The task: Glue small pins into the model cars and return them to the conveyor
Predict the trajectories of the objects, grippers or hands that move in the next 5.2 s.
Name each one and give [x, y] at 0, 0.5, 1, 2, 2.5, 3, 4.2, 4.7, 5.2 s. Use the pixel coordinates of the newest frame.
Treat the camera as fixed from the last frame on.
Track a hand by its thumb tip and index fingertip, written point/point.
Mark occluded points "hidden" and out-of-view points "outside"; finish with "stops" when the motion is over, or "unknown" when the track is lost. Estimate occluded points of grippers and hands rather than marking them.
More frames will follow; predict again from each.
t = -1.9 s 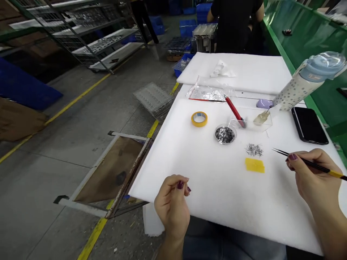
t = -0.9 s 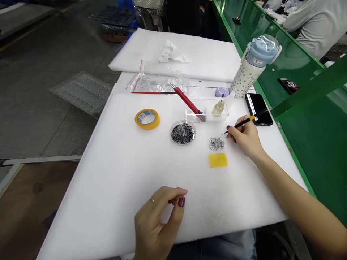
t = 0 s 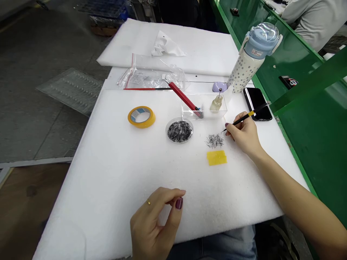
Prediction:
black tweezers with yellow band: [245, 117] [262, 132] [267, 140] [262, 143] [332, 111] [319, 127] [232, 103] [259, 208] [259, 207]
red and white model car on black base: [288, 81] [288, 81] [288, 81] [288, 81] [314, 101] [311, 122] [200, 208] [196, 203] [196, 203]
glue needle with dark knob: [220, 93] [220, 93] [220, 93] [220, 93] [220, 93] [220, 93] [223, 88] [227, 189] [227, 187]
right hand: [225, 125]/[235, 123] [239, 133]/[249, 134] [238, 135]/[251, 140] [237, 137]/[247, 142] [317, 104]/[327, 110] [308, 125]/[326, 126] [229, 87]/[224, 90] [227, 176]/[235, 188] [229, 175]/[236, 186]

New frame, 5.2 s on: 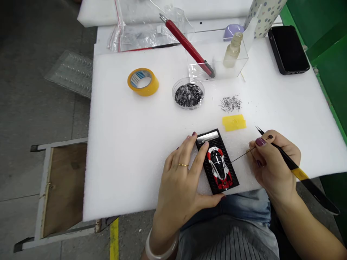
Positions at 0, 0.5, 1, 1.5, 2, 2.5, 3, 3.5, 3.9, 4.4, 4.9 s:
black tweezers with yellow band: [293, 167] outside outside [285, 72] [290, 78] [298, 84] [298, 142] [287, 146] [303, 127] [285, 127] [286, 126]
red and white model car on black base: [217, 163] [218, 164] [218, 164] [220, 163] [222, 161] [221, 162] [226, 171] [230, 173] [228, 167] [220, 165] [221, 164]
glue needle with dark knob: [248, 152] [248, 95] [248, 23] stops
left hand: [220, 188]/[206, 144] [217, 189]/[206, 144] [217, 188]/[207, 145] [217, 186]/[207, 145] [220, 183]/[207, 144] [220, 185]/[207, 145] [216, 163]/[217, 141] [224, 156]/[230, 144] [224, 174]/[213, 145] [217, 192]/[216, 148] [217, 191]/[216, 148]
right hand: [253, 137]/[260, 149] outside/[328, 40] outside/[279, 8] [250, 84]/[264, 87] [257, 92]/[272, 89] [259, 91]/[270, 96] [261, 139]/[273, 146] [250, 146]/[263, 150] [259, 123]/[272, 128] [246, 119]/[260, 127] [245, 118]/[259, 126]

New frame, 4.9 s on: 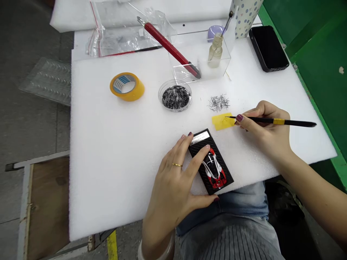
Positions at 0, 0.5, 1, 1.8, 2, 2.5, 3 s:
black tweezers with yellow band: [271, 121] [289, 124] [267, 150] [254, 151] stops
left hand: [212, 190]/[207, 147] [223, 199]/[198, 144] [218, 208]/[198, 138] [210, 179]/[197, 139] [214, 189]/[197, 139] [216, 189]/[198, 138] [205, 169]/[197, 139]
right hand: [232, 116]/[246, 123] [252, 118]/[265, 125] [233, 147]/[247, 154] [231, 151]/[244, 156] [231, 150]/[243, 155] [230, 150]/[242, 156] [229, 151]/[240, 156]

